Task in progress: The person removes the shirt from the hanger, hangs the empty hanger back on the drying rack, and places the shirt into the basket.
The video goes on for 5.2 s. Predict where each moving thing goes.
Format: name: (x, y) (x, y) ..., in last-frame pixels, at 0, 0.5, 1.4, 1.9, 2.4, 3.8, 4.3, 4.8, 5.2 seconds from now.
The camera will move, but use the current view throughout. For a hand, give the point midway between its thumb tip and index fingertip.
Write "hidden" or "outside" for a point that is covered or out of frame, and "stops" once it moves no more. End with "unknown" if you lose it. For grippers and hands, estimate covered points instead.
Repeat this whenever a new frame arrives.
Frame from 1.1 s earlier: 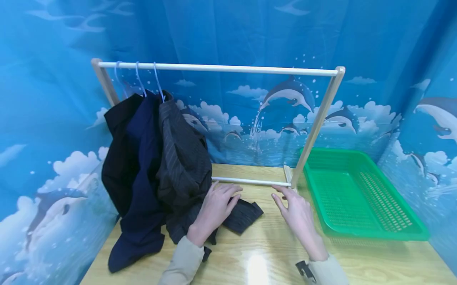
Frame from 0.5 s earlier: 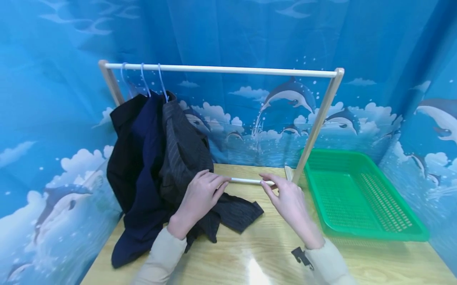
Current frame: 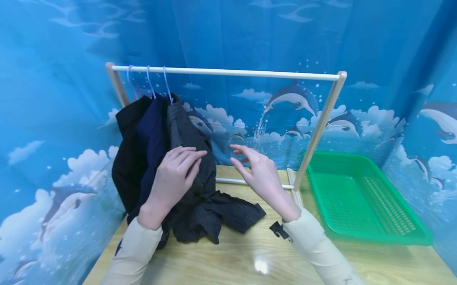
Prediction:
dark gray striped shirt: (197, 179) (197, 179) (186, 178) (188, 177) (202, 174) (225, 177) (240, 185) (249, 191) (259, 199)
light blue wire hanger: (171, 102) (171, 102) (174, 103) (182, 101) (200, 97) (234, 121) (251, 140) (269, 146) (282, 152)
left hand: (201, 158) (156, 135) (157, 142) stops
right hand: (229, 153) (200, 135) (179, 133) (194, 129) (215, 122) (256, 148) (281, 162) (301, 167) (316, 173)

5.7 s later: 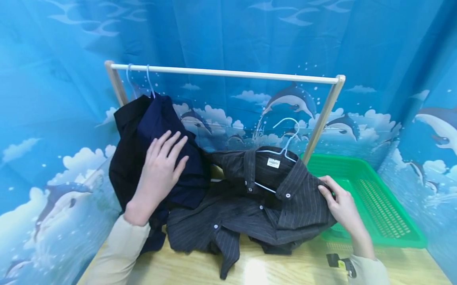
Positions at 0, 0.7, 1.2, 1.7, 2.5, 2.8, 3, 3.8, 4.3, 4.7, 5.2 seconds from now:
dark gray striped shirt: (258, 206) (258, 211) (263, 218) (265, 222) (265, 223) (261, 224) (260, 223) (255, 228) (260, 225) stops
light blue wire hanger: (279, 166) (276, 170) (283, 174) (288, 177) (277, 178) (267, 178) (261, 178) (249, 181) (240, 179) (243, 179) (239, 175)
left hand: (186, 148) (210, 165) (215, 174) (220, 180) (214, 179) (216, 179) (221, 178) (231, 180) (221, 176) (221, 175) (218, 174)
right hand: (316, 184) (315, 187) (325, 185) (331, 186) (316, 185) (306, 186) (301, 186) (284, 193) (310, 184) (318, 181) (315, 177)

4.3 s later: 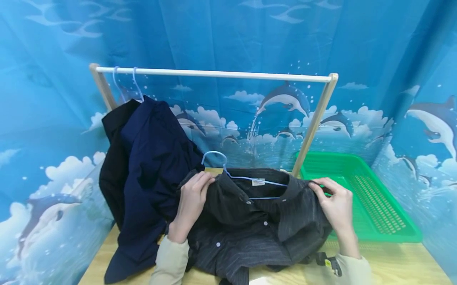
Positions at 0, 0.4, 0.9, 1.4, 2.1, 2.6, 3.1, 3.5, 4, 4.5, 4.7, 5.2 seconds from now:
light blue wire hanger: (236, 181) (238, 181) (235, 178) (240, 180) (241, 181) (242, 182) (244, 187) (238, 181) (243, 187) (251, 187) (263, 182) (299, 170)
left hand: (216, 179) (216, 179) (213, 177) (219, 180) (220, 181) (220, 182) (221, 183) (215, 178) (223, 182) (223, 182) (218, 181) (206, 180)
right hand: (306, 184) (314, 180) (311, 177) (295, 182) (290, 183) (315, 177) (323, 176) (302, 179) (279, 191) (290, 188) (306, 184) (346, 181)

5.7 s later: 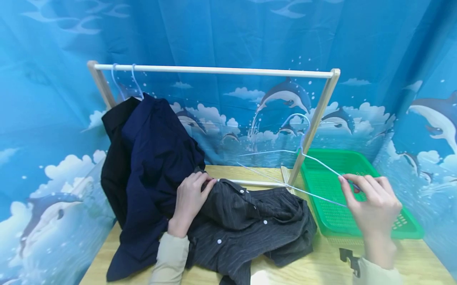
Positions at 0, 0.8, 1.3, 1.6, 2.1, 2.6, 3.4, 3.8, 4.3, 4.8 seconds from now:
light blue wire hanger: (296, 166) (274, 146) (270, 113) (264, 120) (263, 122) stops
left hand: (213, 181) (215, 182) (214, 182) (213, 182) (213, 182) (214, 182) (229, 186) (234, 187) (221, 179) (220, 180)
right hand: (344, 177) (316, 161) (309, 132) (299, 134) (296, 136) (276, 150) (226, 192) (240, 190) (253, 189) (257, 196)

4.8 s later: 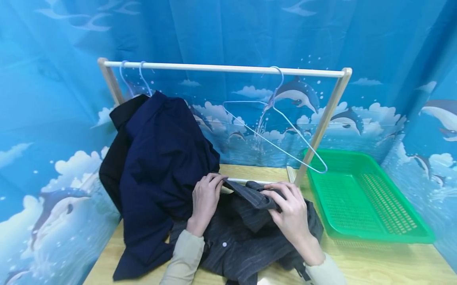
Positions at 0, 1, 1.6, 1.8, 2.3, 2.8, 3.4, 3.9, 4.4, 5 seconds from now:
navy blue shirt: (164, 169) (166, 168) (164, 168) (162, 166) (156, 162) stops
left hand: (226, 179) (246, 196) (214, 198) (204, 192) (195, 186) (217, 201) (220, 230) (221, 229) (223, 218) (215, 207)
right hand: (264, 196) (259, 195) (270, 196) (277, 192) (307, 191) (281, 220) (282, 228) (277, 239) (277, 236) (276, 231)

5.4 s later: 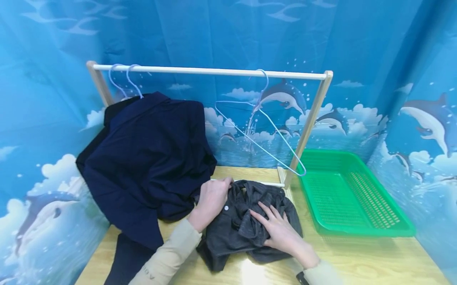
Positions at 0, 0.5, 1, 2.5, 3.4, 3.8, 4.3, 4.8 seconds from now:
left hand: (230, 186) (252, 207) (249, 217) (232, 183) (230, 237) (231, 215) (244, 212) (241, 215)
right hand: (257, 227) (259, 230) (254, 217) (254, 227) (251, 221) (248, 214) (248, 214) (258, 221)

